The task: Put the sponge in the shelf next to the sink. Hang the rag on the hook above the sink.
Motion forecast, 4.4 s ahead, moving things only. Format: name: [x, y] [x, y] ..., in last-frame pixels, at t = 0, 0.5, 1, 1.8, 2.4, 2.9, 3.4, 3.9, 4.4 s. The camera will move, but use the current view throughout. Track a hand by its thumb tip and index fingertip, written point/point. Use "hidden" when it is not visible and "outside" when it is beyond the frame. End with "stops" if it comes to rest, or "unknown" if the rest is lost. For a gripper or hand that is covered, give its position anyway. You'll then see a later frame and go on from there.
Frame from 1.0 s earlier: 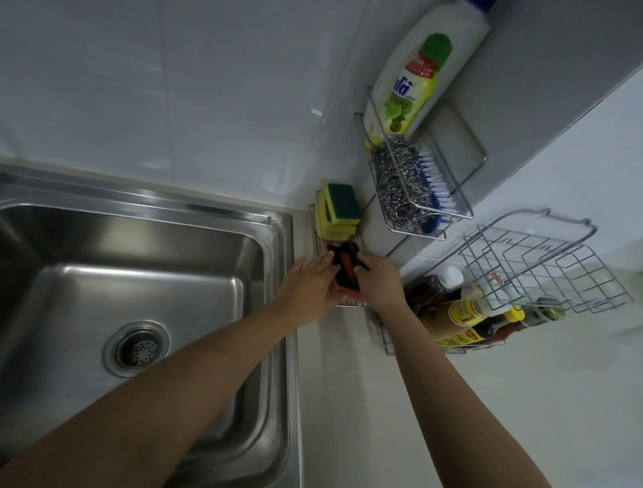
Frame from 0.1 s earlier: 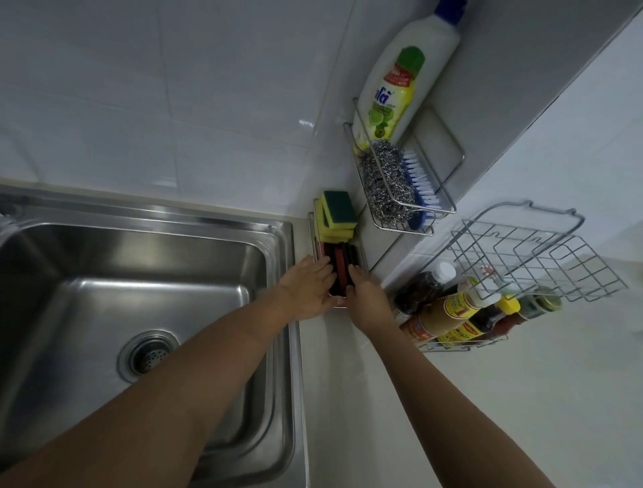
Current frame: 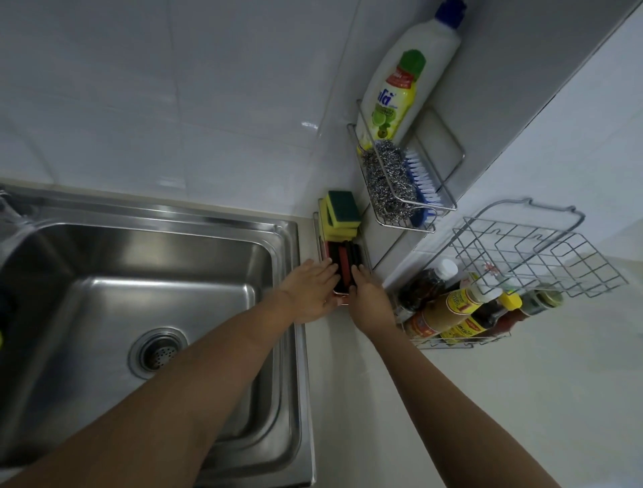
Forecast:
yellow and dark grey rag: hidden outside outside outside outside [62, 248] [89, 223] [78, 169] [121, 108]
left hand: [342, 297]/[340, 269] [169, 321]/[181, 285] outside outside outside outside [26, 141]/[23, 147] [46, 98]/[37, 101] [58, 28]/[34, 45]
right hand: [357, 289]/[358, 273] [246, 291]/[256, 267] outside/[21, 296] outside outside [67, 168]/[63, 160] [116, 109]/[116, 117] [89, 24]/[88, 40] outside

